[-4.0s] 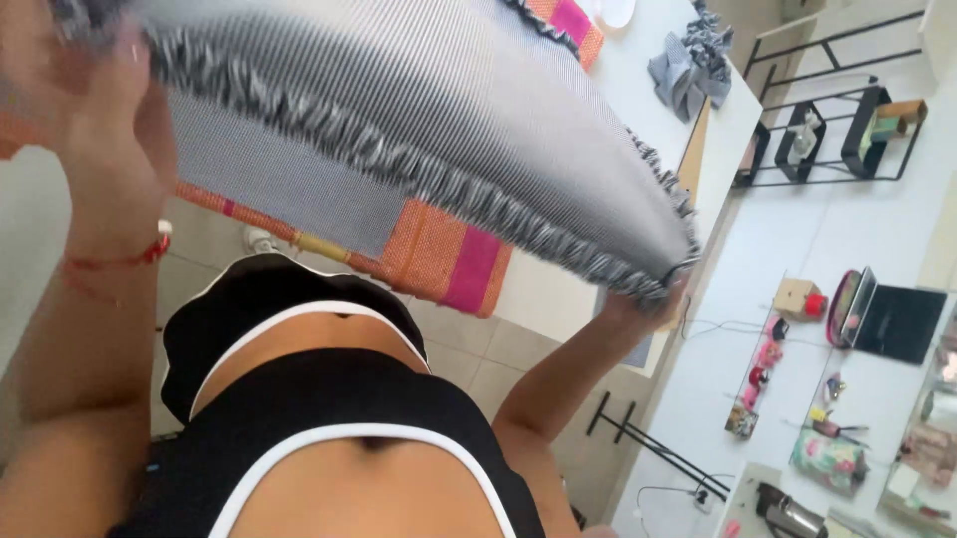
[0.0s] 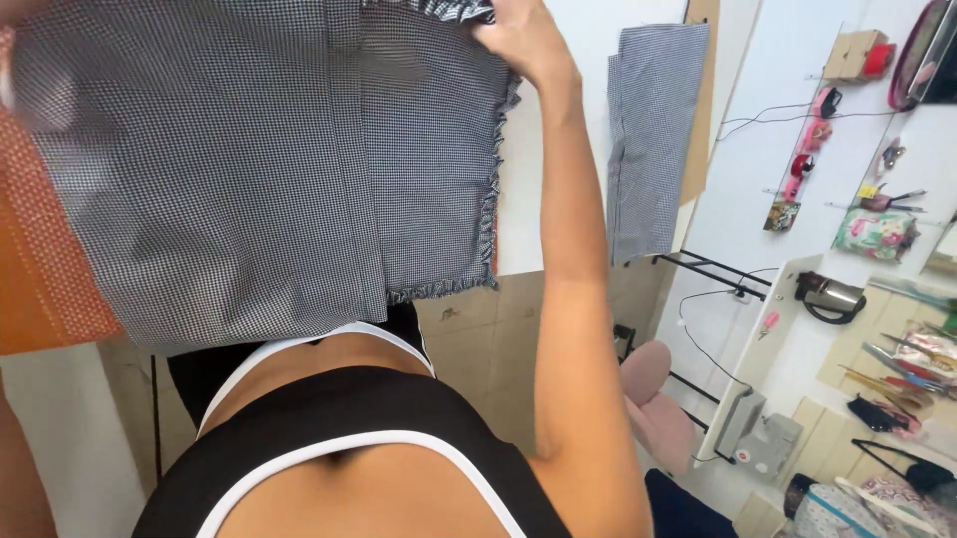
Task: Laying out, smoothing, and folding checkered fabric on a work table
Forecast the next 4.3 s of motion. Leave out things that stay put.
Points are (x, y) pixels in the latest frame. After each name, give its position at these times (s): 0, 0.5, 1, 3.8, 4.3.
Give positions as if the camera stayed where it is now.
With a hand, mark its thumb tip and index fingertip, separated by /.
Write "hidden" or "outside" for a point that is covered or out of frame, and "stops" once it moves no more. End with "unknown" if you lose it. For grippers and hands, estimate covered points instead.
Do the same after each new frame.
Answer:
ruffled checkered cushion cover: (411, 157) (426, 197) (440, 237) stops
hemmed checkered fabric panel: hidden hidden (219, 209) (219, 209) (286, 247)

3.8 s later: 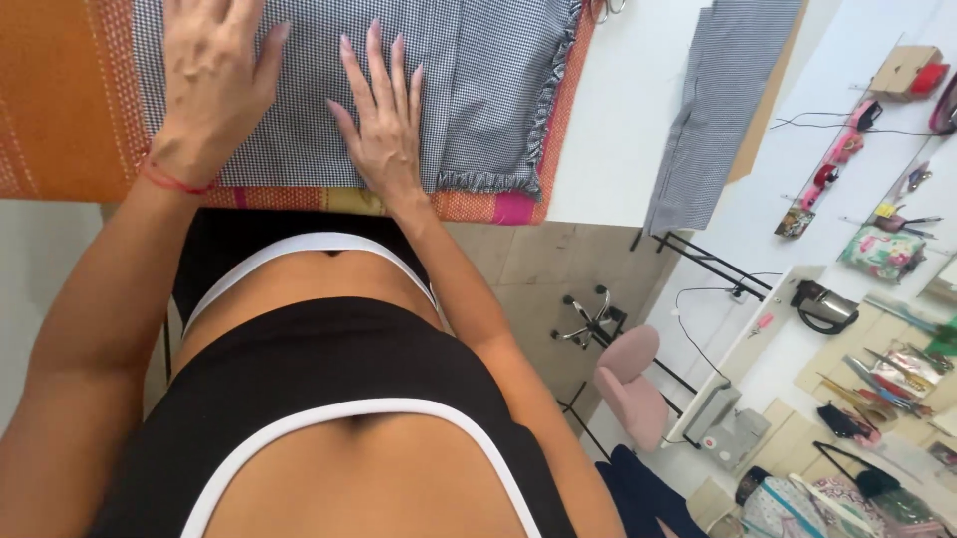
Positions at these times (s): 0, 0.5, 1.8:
right hand: (322, 102)/(343, 46) (260, 142)/(235, 110) (229, 158)/(203, 130)

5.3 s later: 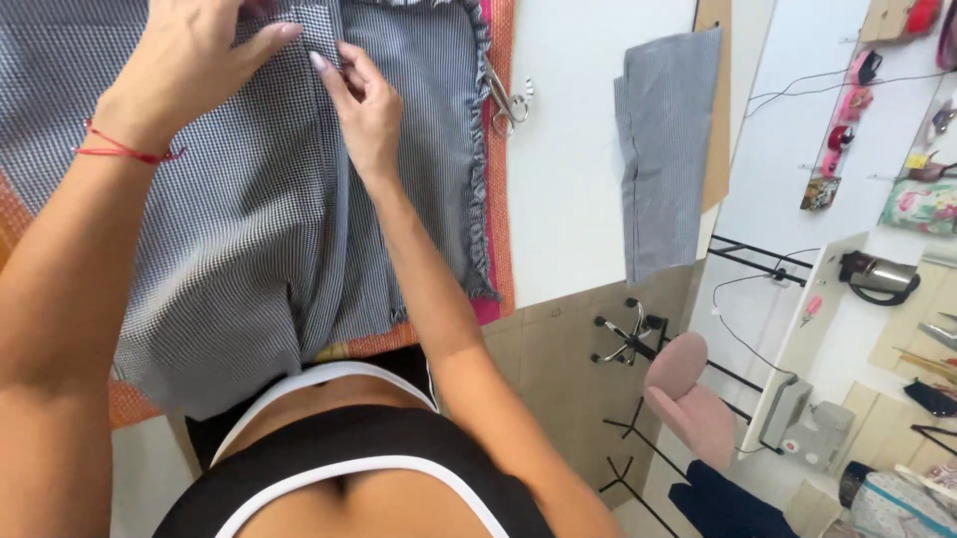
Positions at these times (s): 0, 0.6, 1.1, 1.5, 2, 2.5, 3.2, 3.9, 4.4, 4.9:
hemmed checkered fabric panel: (209, 209) outside outside outside outside outside outside outside outside outside
left hand: (293, 32)/(261, 5) outside outside outside outside outside outside outside outside outside
right hand: (318, 65)/(331, 41) (325, 15)/(333, 30) (325, 5)/(340, 36) (325, 4)/(339, 30) outside/(340, 29) outside/(350, 6) outside/(355, 4) outside/(361, 4) outside/(365, 4) (331, 2)/outside

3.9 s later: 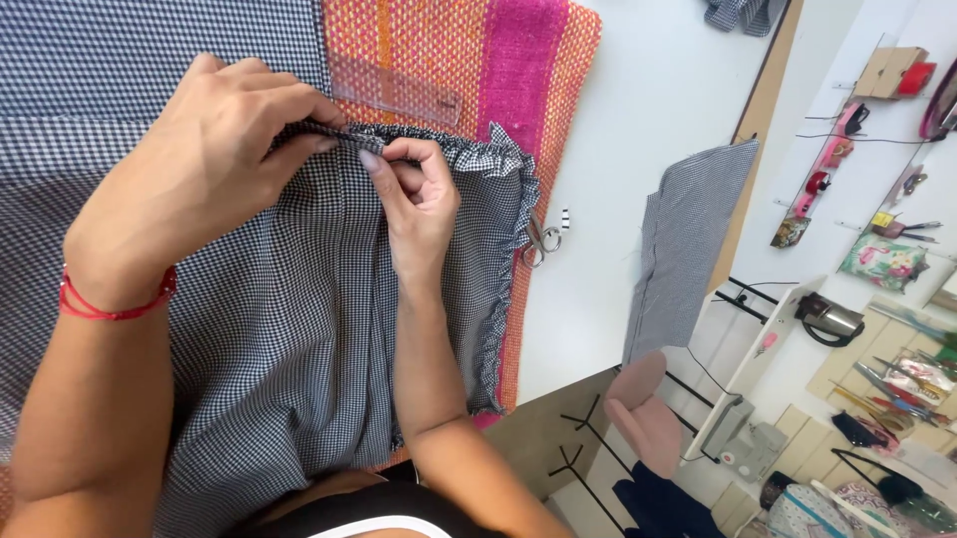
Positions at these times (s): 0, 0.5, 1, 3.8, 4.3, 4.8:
hemmed checkered fabric panel: (239, 306) (211, 314) (217, 349) outside stops
hemmed checkered fabric panel: (135, 52) (135, 52) (135, 52) (437, 273) (580, 339) (406, 231)
left hand: (317, 136)/(333, 132) (299, 137)/(330, 122) (330, 122)/(311, 120) unknown
right hand: (368, 159)/(385, 162) (371, 156)/(388, 160) (349, 161)/(379, 138) (582, 506)/(582, 500) (879, 468)/(877, 478) unknown

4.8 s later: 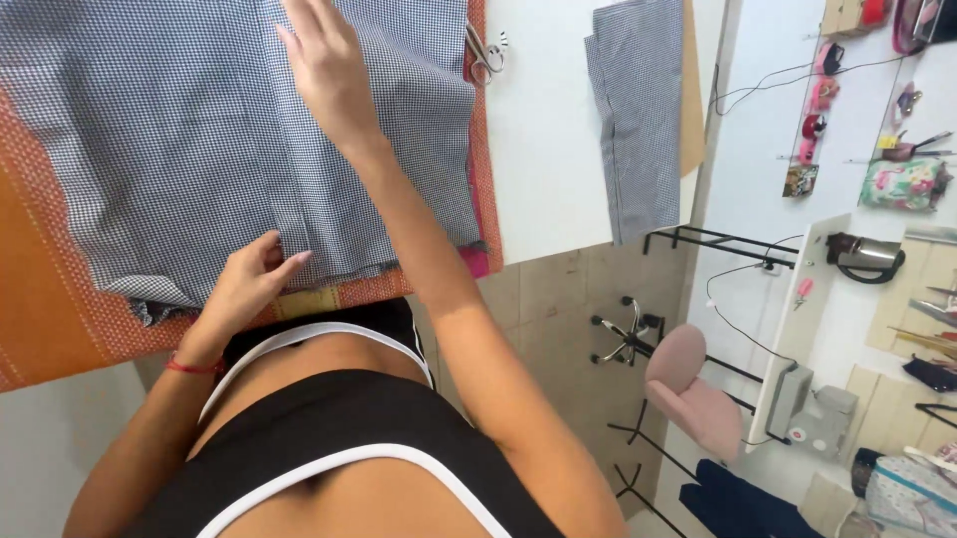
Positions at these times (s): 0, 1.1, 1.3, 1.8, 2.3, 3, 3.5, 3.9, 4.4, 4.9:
hemmed checkered fabric panel: (157, 142) (157, 142) (157, 142) (157, 142) (157, 142) (157, 142) (157, 142) (220, 285) (190, 325) (176, 335)
hemmed checkered fabric panel: (396, 142) (343, 194) (346, 192) (342, 156) (341, 128) (362, 138) (362, 138) (362, 138) (373, 135) (378, 115)
left hand: (308, 254)/(271, 266) (284, 239)/(272, 248) (279, 214)/(263, 220) (254, 113)/(239, 93) outside (342, 113)/(333, 56) (307, 241)/(303, 190) (184, 304)/(190, 284) (120, 226)/(115, 232) (116, 207)/(108, 241)

